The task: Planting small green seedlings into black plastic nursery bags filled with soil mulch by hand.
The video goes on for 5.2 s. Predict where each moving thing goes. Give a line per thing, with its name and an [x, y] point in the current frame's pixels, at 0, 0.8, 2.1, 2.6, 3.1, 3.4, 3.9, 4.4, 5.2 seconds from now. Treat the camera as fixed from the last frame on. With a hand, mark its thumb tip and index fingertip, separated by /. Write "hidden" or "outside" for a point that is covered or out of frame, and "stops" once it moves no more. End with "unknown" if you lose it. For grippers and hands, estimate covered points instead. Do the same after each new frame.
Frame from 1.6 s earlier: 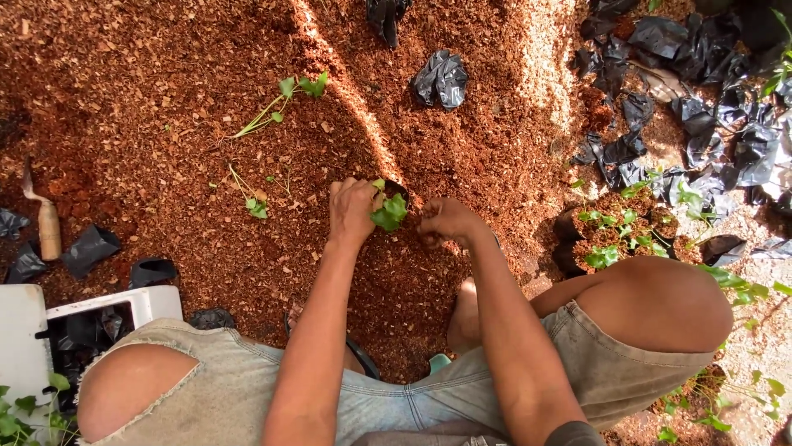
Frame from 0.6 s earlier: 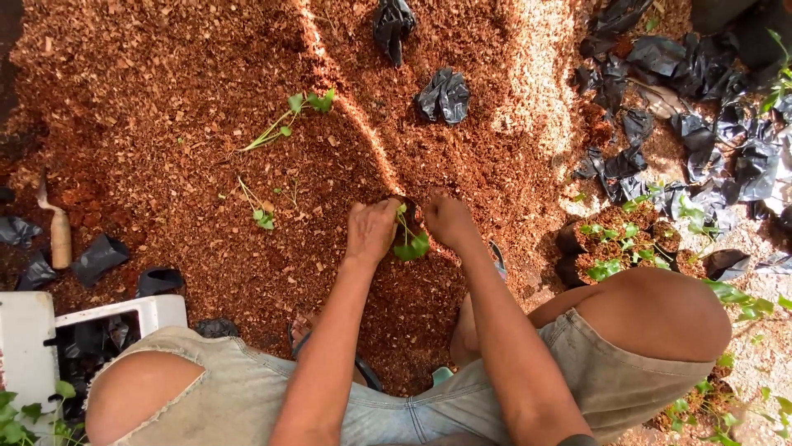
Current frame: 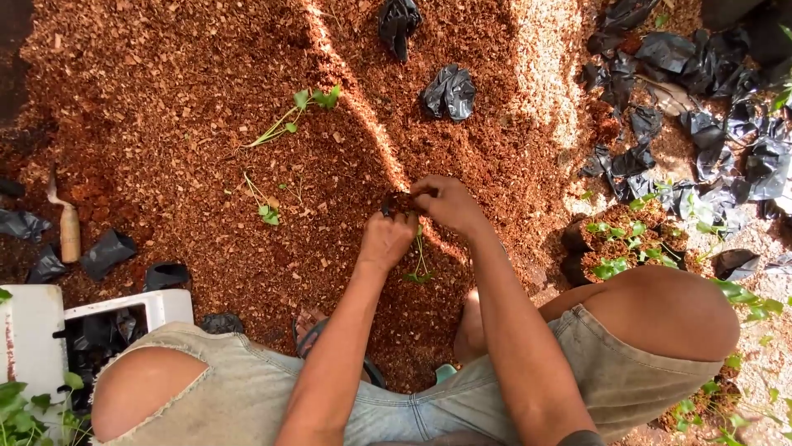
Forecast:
left hand: [403, 220]/[407, 221] [390, 210]/[385, 219] [391, 210]/[391, 204] [393, 220]/[392, 213] [395, 212]/[396, 206] [394, 210]/[392, 210] [395, 215]/[398, 211] [397, 217]/[396, 213] [400, 214]/[406, 212]
right hand: [420, 199]/[413, 195] [409, 247]/[417, 235] [411, 212]/[407, 200] [421, 211]/[418, 206] [430, 235]/[428, 228] [419, 201]/[416, 191] [415, 209]/[413, 202] [424, 229]/[427, 213] [417, 201]/[403, 196]

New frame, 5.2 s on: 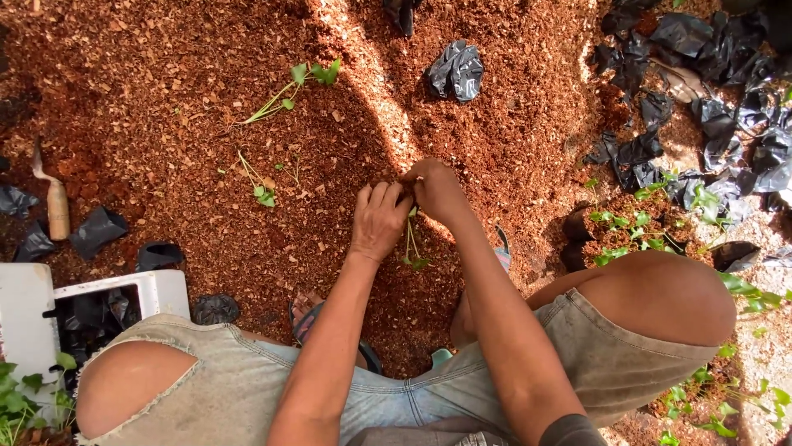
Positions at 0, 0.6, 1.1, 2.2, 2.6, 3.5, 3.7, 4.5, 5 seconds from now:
left hand: [401, 203]/[408, 201] [396, 197]/[397, 183] [386, 202]/[394, 178] [396, 186]/[395, 188] [400, 201]/[400, 176] [399, 202]/[402, 201] [395, 198]/[399, 196] [395, 202]/[399, 188] [392, 205]/[397, 171]
right hand: [418, 190]/[404, 184] [412, 204]/[419, 177] [412, 201]/[408, 192] [415, 195]/[414, 190] [413, 198]/[410, 187] [419, 190]/[404, 178] [421, 194]/[413, 186] [414, 202]/[409, 188] [418, 198]/[422, 206]

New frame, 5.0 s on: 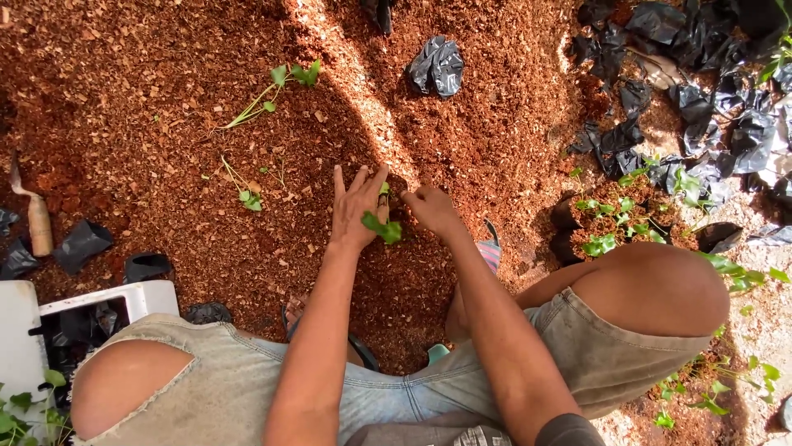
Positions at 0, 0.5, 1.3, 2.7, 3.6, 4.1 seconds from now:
green seedling in soil-filled black nursery bag: [392, 202] [415, 180] [774, 310] [630, 388] hidden hidden
left hand: [382, 204]/[385, 169] [362, 188]/[343, 142] [376, 218]/[389, 196] [387, 220]/[397, 206] [349, 220]/[371, 205] [332, 225]/[354, 198]
right hand: [408, 196]/[413, 203] [429, 168]/[428, 175] [783, 303]/[768, 323] [603, 403]/[599, 401] [512, 34]/[504, 27] [440, 109]/[445, 87]

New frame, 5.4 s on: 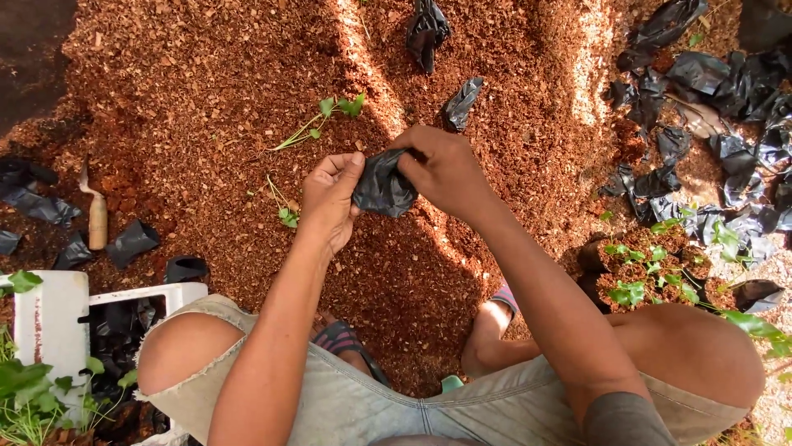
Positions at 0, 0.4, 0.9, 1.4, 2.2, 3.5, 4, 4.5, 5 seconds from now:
crumpled black plastic nursery bag: [385, 185] [379, 167] [385, 176] [381, 185] [366, 162] [384, 155] [377, 172] [263, 176] [261, 169]
left hand: [360, 154]/[360, 158] [377, 168]/[342, 142] [379, 179]/[371, 164] [356, 177]/[357, 181] [376, 179]/[372, 175] [382, 184]/[374, 165] [365, 186]/[370, 175] [238, 194]/[231, 156] [222, 189]/[212, 151]
right hand: [403, 158]/[392, 153] [410, 153]/[403, 145] [406, 164]/[399, 154] [406, 182]/[379, 153] [380, 184]/[373, 178] [390, 176]/[380, 186] [388, 196]/[383, 199] [361, 184]/[364, 170] [328, 224]/[338, 219]

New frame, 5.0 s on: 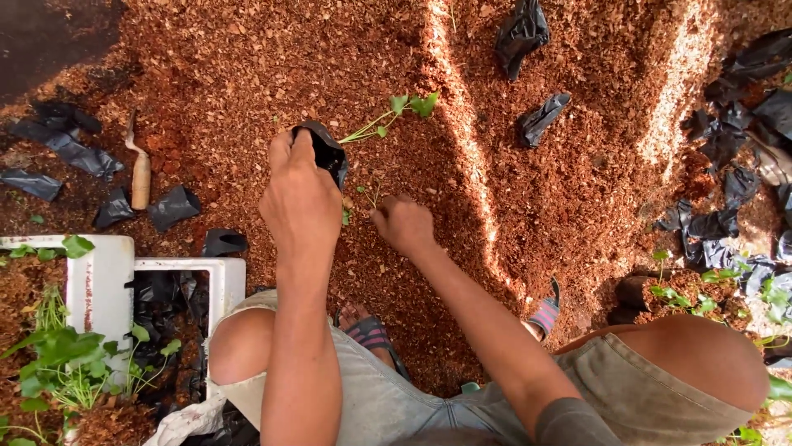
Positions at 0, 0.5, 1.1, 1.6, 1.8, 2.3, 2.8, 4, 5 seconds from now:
crumpled black plastic nursery bag: [323, 151] [328, 164] [465, 228] [506, 241] [503, 242] [498, 243] [495, 248] [494, 241] [507, 238]
left hand: [309, 177]/[304, 137] [318, 180]/[309, 140] [442, 227]/[453, 198] [470, 250]/[477, 220] [469, 251]/[480, 238] [476, 249]/[484, 221] [469, 246]/[479, 225] [473, 246]/[482, 218] [458, 217]/[465, 208]
right hand: [379, 216]/[388, 212] [380, 189]/[379, 165] [475, 249]/[471, 236] [510, 219]/[509, 205] [508, 212]/[494, 213] [494, 239]/[501, 233] [494, 247]/[489, 240] [490, 263]/[482, 248] [519, 225]/[505, 228]

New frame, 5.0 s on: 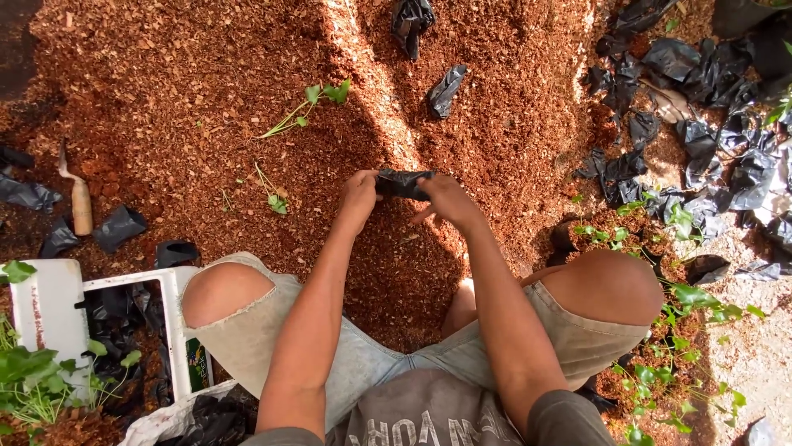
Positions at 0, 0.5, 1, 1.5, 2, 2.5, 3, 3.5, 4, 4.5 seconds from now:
crumpled black plastic nursery bag: [402, 185] [407, 179] [409, 181] [317, 187] outside outside outside outside hidden hidden
folded black plastic nursery bag: [445, 92] [445, 92] [445, 92] [445, 92] [445, 92] [445, 92] [444, 98] [372, 144] [366, 142] [361, 154]
left hand: [369, 180]/[379, 172] [369, 180]/[375, 174] [387, 171]/[390, 172] [300, 173]/[292, 170] outside [318, 165]/[319, 121] [374, 206]/[375, 190] [364, 163]/[360, 163] [345, 151]/[346, 144] [327, 146]/[330, 146]
right hand: [424, 177]/[417, 184] [429, 171]/[425, 186] [427, 167]/[420, 178] [429, 160]/[420, 170] [420, 181]/[412, 188] [430, 172]/[430, 166] [439, 120]/[438, 116] [389, 169]/[395, 155] [377, 167]/[380, 141] [395, 144]/[378, 140]

